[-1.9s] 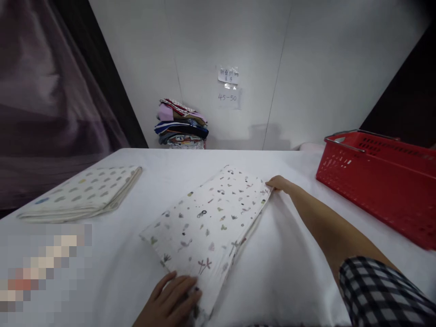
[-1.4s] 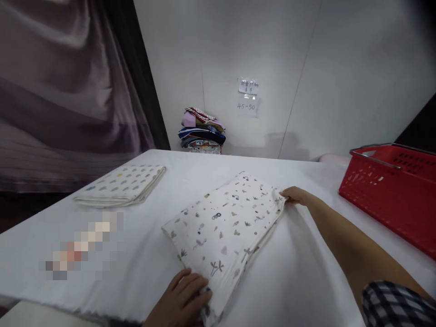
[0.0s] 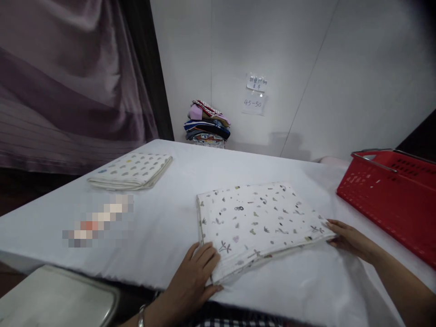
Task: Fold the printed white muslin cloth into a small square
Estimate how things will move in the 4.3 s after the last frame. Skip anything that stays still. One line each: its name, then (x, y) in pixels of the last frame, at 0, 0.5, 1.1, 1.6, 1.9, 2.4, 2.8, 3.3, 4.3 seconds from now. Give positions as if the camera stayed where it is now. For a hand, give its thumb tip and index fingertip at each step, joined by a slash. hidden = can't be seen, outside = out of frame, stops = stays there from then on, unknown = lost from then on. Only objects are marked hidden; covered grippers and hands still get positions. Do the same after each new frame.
white printed muslin cloth: (255, 217) (258, 217) (261, 218) (258, 148) (258, 145) (243, 187) stops
left hand: (218, 286)/(222, 260) (208, 278)/(231, 259) (189, 244)/(212, 231) (207, 112)/(206, 111) (203, 138)/(208, 138) (190, 196)/(199, 195) (192, 208)/(202, 200) (238, 210)/(238, 209) (238, 208)/(238, 208)
right hand: (326, 227)/(325, 222) (332, 212)/(330, 202) (348, 221)/(340, 211) (327, 130)/(326, 131) (313, 157)/(312, 155) (292, 212)/(293, 211) (292, 214)/(291, 216) (273, 215)/(270, 212) (267, 211)/(265, 213)

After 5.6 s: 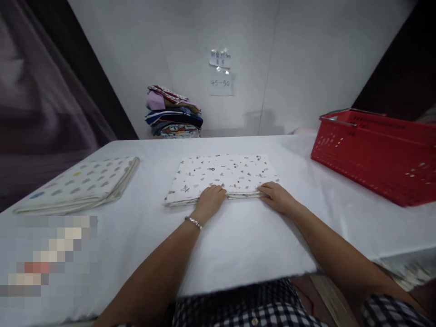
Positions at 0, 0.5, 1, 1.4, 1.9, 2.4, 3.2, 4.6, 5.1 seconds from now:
white printed muslin cloth: (224, 175) (224, 176) (224, 177) (224, 178) (234, 180) (226, 182) (222, 185) (221, 179) (216, 187)
left hand: (226, 196)/(225, 197) (229, 196)/(230, 195) (229, 197)/(230, 197) (229, 201)/(230, 198) (230, 204)/(230, 202) (174, 192)/(172, 201) (174, 203)/(174, 206) (173, 204)/(172, 210) (172, 207)/(175, 205)
right hand: (262, 197)/(256, 191) (284, 187)/(287, 192) (279, 188)/(287, 193) (278, 194)/(288, 197) (288, 190)/(291, 188) unknown

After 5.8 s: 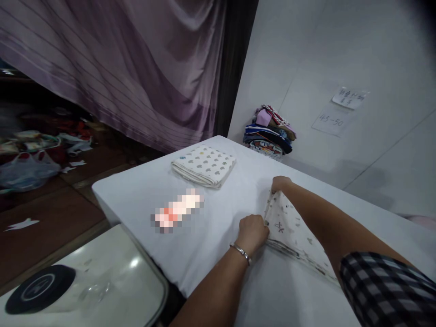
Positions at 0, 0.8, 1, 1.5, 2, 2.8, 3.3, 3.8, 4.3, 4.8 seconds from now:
white printed muslin cloth: (309, 240) (312, 238) (328, 228) (335, 236) (337, 244) (333, 241) (348, 248) (345, 245) (345, 242) (343, 241)
left hand: (263, 227)/(259, 225) (263, 226)/(258, 224) (263, 226)/(259, 225) (263, 226)/(258, 226) (264, 226)/(258, 229) (267, 225)/(259, 228) (313, 248)/(306, 243) (331, 264)/(324, 266) (328, 260)/(320, 262) (327, 266)/(331, 272)
right hand: (272, 192)/(273, 186) (274, 177)/(276, 177) (276, 187)/(275, 183) (268, 200)/(269, 191) (282, 233)/(280, 217) outside/(402, 303) (397, 301)/(383, 290) (370, 287)/(362, 290) (375, 290)/(361, 286) (376, 294)/(360, 289)

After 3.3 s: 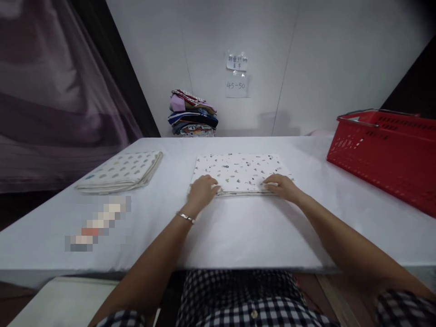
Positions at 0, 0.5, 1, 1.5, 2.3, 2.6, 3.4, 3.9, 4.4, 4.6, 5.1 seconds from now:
left hand: (219, 186)/(217, 186) (235, 188)/(234, 192) (234, 187)/(233, 192) (234, 191)/(239, 193) (236, 193)/(239, 192) (237, 191)/(238, 193) (236, 191)/(237, 193) (238, 192)/(239, 193) (237, 192)/(237, 196) (240, 195)/(241, 192) (239, 192)/(240, 194)
right hand: (266, 185)/(263, 184) (259, 187)/(258, 191) (259, 187)/(256, 190) (260, 188)/(255, 192) (258, 188)/(254, 190) (258, 188)/(253, 190) (257, 191)/(254, 193) (257, 191)/(254, 193) (255, 192)/(252, 193) (255, 192)/(252, 193) (288, 193)/(281, 190)

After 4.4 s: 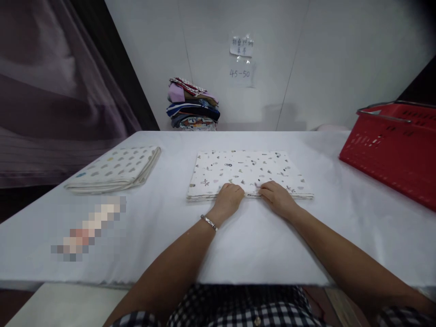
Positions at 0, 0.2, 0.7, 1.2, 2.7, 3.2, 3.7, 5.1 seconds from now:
right hand: (262, 194)/(258, 195) (261, 194)/(258, 195) (299, 197)/(291, 193) (300, 192)/(294, 191) (304, 195)/(297, 192) (299, 193)/(294, 193) (297, 194)/(291, 194) (315, 194)/(311, 191)

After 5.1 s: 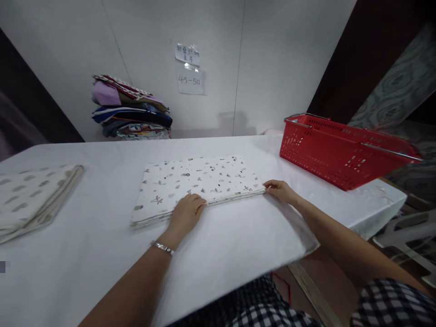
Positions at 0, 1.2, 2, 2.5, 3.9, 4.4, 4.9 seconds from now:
white printed muslin cloth: (201, 183) (201, 182) (201, 182) (201, 183) (211, 183) (204, 185) (200, 187)
left hand: (204, 204)/(206, 205) (204, 204)/(207, 205) (204, 205)/(207, 205) (203, 205)/(206, 205) (195, 212)/(196, 215) (129, 236)/(133, 238) (138, 231)/(141, 234)
right hand: (266, 190)/(263, 188) (266, 190)/(262, 189) (267, 185)/(263, 183) (266, 190)/(264, 190) (263, 188)/(269, 185) (193, 209)/(192, 209) (143, 225)/(142, 228)

